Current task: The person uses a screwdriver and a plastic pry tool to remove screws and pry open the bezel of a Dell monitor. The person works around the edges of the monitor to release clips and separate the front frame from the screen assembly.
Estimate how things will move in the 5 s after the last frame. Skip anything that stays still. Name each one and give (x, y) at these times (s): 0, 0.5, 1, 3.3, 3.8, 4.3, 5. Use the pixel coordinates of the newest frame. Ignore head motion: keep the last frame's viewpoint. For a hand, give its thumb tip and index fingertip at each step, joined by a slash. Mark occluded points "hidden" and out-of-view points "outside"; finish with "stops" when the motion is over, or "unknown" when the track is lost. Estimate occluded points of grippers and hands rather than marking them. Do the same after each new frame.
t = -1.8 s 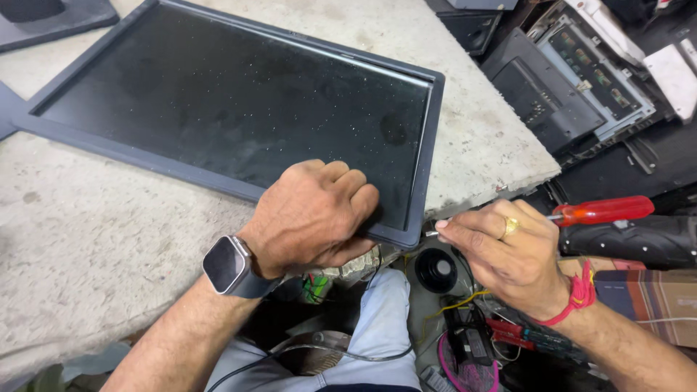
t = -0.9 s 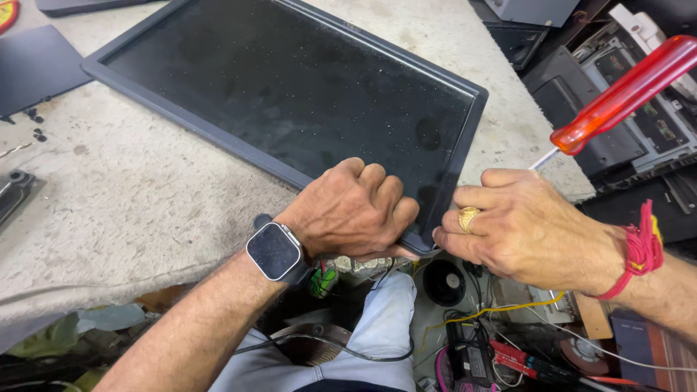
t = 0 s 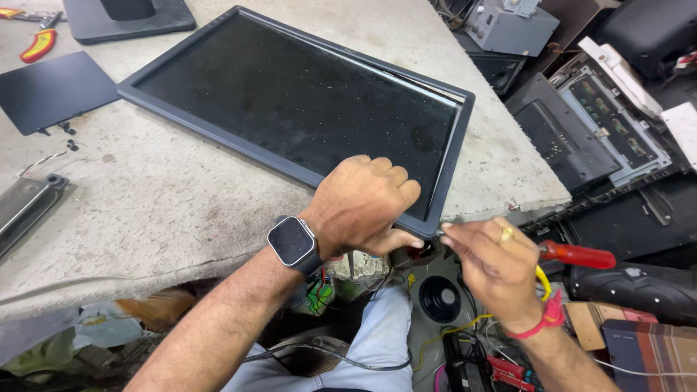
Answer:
black Dell monitor: (305, 114) (302, 107) (284, 101) (352, 162) stops
red-handled screwdriver: (541, 249) (563, 280) (597, 287) hidden (479, 134) stops
black cable: (338, 356) (338, 356) (338, 356) (328, 337) (338, 374) (330, 352) (333, 353)
left hand: (423, 249)/(390, 204) (408, 229)/(394, 189) (411, 223)/(397, 188) (272, 352)/(257, 347) outside (270, 389)/(259, 366) (291, 369)/(284, 351)
right hand: (452, 239)/(450, 227) (460, 240)/(451, 223) (468, 258)/(452, 218) unknown

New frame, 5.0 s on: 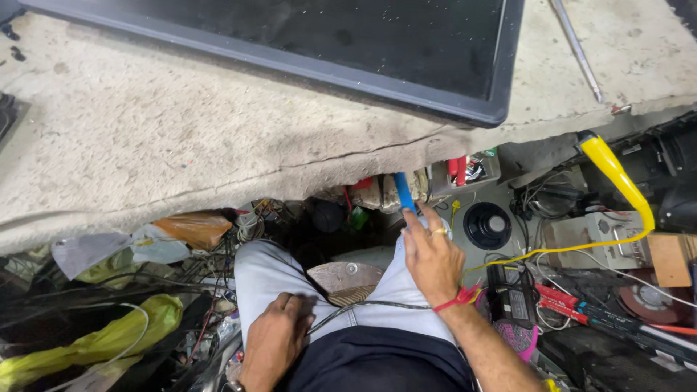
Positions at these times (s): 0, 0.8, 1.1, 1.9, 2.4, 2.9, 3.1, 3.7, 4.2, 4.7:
long blue blade strip: (404, 193) (441, 246) (428, 276) (411, 302) (397, 283) (402, 292) (402, 290) (403, 292) (394, 293) hidden
black cable: (354, 305) (366, 332) stops
left hand: (310, 317)/(303, 299) (385, 252)/(388, 242) (380, 241)/(377, 226) (337, 300)/(319, 290) (316, 297)/(301, 295) (318, 302)/(308, 300) (322, 295)/(311, 296) (334, 287)/(323, 294) (333, 287)/(325, 290) (302, 277)/(307, 277)
right hand: (405, 233)/(407, 215) (482, 291)/(483, 280) (454, 315)/(450, 303) (362, 315)/(366, 302) (337, 305)/(343, 291) (339, 308)/(343, 297) (339, 300)/(343, 291) (342, 297)/(348, 290) (340, 291)/(343, 287) (391, 192)/(398, 188)

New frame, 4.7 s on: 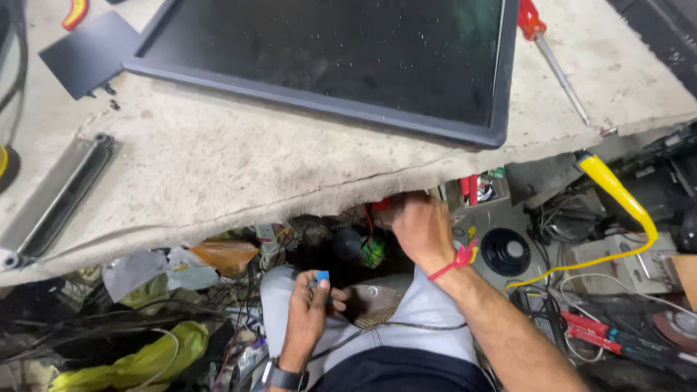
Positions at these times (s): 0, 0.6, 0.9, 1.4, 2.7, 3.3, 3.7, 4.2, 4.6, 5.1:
black Dell monitor: (332, 49) (332, 49) (332, 49) (329, 48) (310, 61) (306, 49) (311, 46) (308, 54) (302, 53) (296, 54)
short blue pry piece: (322, 278) (340, 285) (417, 279) (504, 162) (466, 177) (468, 175) (463, 174) (461, 185) (449, 187) (458, 180)
left hand: (322, 284)/(326, 284) (338, 286)/(332, 282) (408, 282)/(388, 251) (408, 173)/(423, 145) (389, 170)/(396, 140) (396, 175)/(394, 152) (492, 136)/(467, 114) (482, 125)/(448, 139) (483, 127)/(449, 144) (486, 118)/(457, 139)
right hand: (400, 203)/(406, 200) (387, 239)/(375, 228) (425, 286)/(415, 262) (510, 161)/(512, 151) (490, 155)/(467, 161) (491, 178)/(475, 173) (487, 180)/(466, 166) (474, 179)/(469, 175) (474, 182)/(456, 177) (504, 178)/(466, 174)

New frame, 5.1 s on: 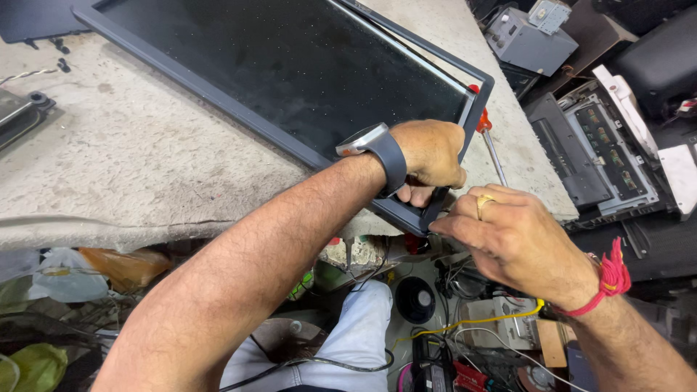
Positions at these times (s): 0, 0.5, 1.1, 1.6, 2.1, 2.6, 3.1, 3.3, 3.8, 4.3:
black Dell monitor: (300, 76) (307, 75) (305, 71) (313, 78) (324, 80) (317, 82) (306, 78) stops
short blue pry piece: (431, 231) (432, 233) (431, 230) (490, 256) (483, 217) (464, 209) (447, 195) (438, 195) (458, 194) (457, 192)
left hand: (457, 181)/(430, 193) (457, 184)/(431, 191) (469, 181)/(439, 191) (366, 215)/(380, 171) (437, 214)/(435, 182) (456, 196)/(444, 181) (459, 183)/(446, 184) (456, 191)/(449, 187) (406, 211)/(394, 167) (407, 192)/(398, 172)
right hand: (468, 237)/(441, 227) (452, 242)/(442, 233) (444, 236)/(438, 231) (489, 260)/(497, 254) (487, 222)/(496, 215) (476, 222)/(480, 215) (463, 207)/(457, 195) (452, 221)/(445, 201) (480, 208)/(475, 193) (467, 196)/(467, 188)

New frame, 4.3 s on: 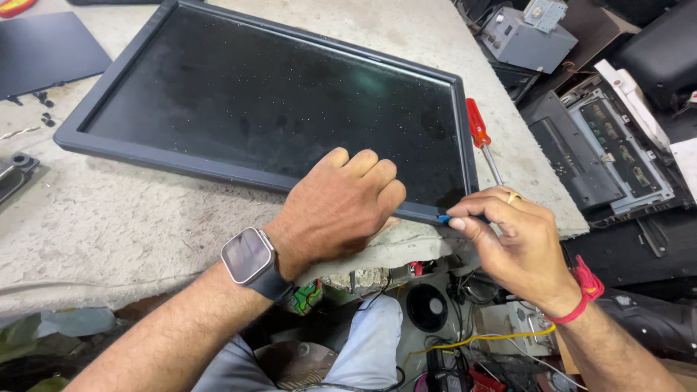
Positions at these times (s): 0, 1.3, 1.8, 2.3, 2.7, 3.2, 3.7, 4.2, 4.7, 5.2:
black Dell monitor: (278, 109) (285, 116) (286, 120) (282, 117) (262, 111) (270, 121) (275, 112) (264, 118) (250, 116) (236, 106)
short blue pry piece: (444, 219) (435, 231) (438, 226) (417, 227) (412, 222) (415, 231) (436, 216) (352, 209) (338, 210) (345, 202)
left hand: (392, 222)/(381, 204) (408, 227)/(397, 212) (370, 234)/(356, 199) (368, 230)/(355, 200) (358, 217)/(347, 208) (369, 236)/(349, 203) (321, 216)/(304, 180) (301, 216)/(282, 179) (301, 220)/(278, 186) (303, 217)/(272, 189)
right hand: (455, 223)/(454, 215) (447, 243)/(445, 238) (450, 222)/(456, 213) (427, 232)/(431, 237) (417, 225)/(425, 216) (432, 230)/(424, 234) (438, 224)/(455, 216) (360, 219)/(358, 209) (353, 216)/(341, 208) (351, 207)/(352, 193)

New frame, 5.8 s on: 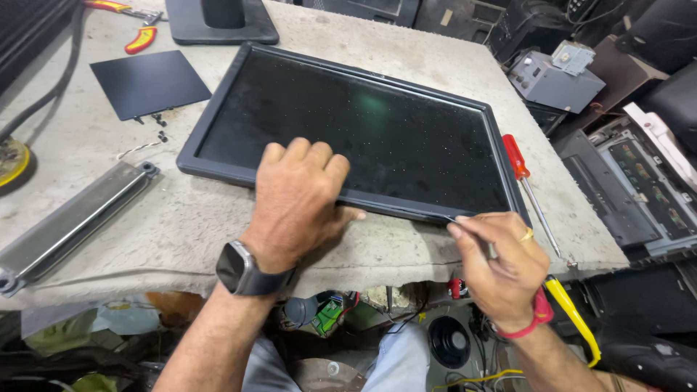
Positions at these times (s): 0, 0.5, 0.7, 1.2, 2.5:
black Dell monitor: (354, 136) (357, 148) (357, 146) (353, 139) (354, 150)
short blue pry piece: (452, 220) (394, 219) (391, 215) (388, 212) (361, 216)
left hand: (362, 220)/(334, 179) (298, 240)/(276, 205) (293, 239)/(259, 184) (292, 237)/(253, 202) (284, 234)/(248, 204)
right hand: (450, 224)/(457, 217) (405, 219)/(403, 211) (400, 216)/(400, 208) (393, 218)/(392, 207) (368, 221)/(369, 211)

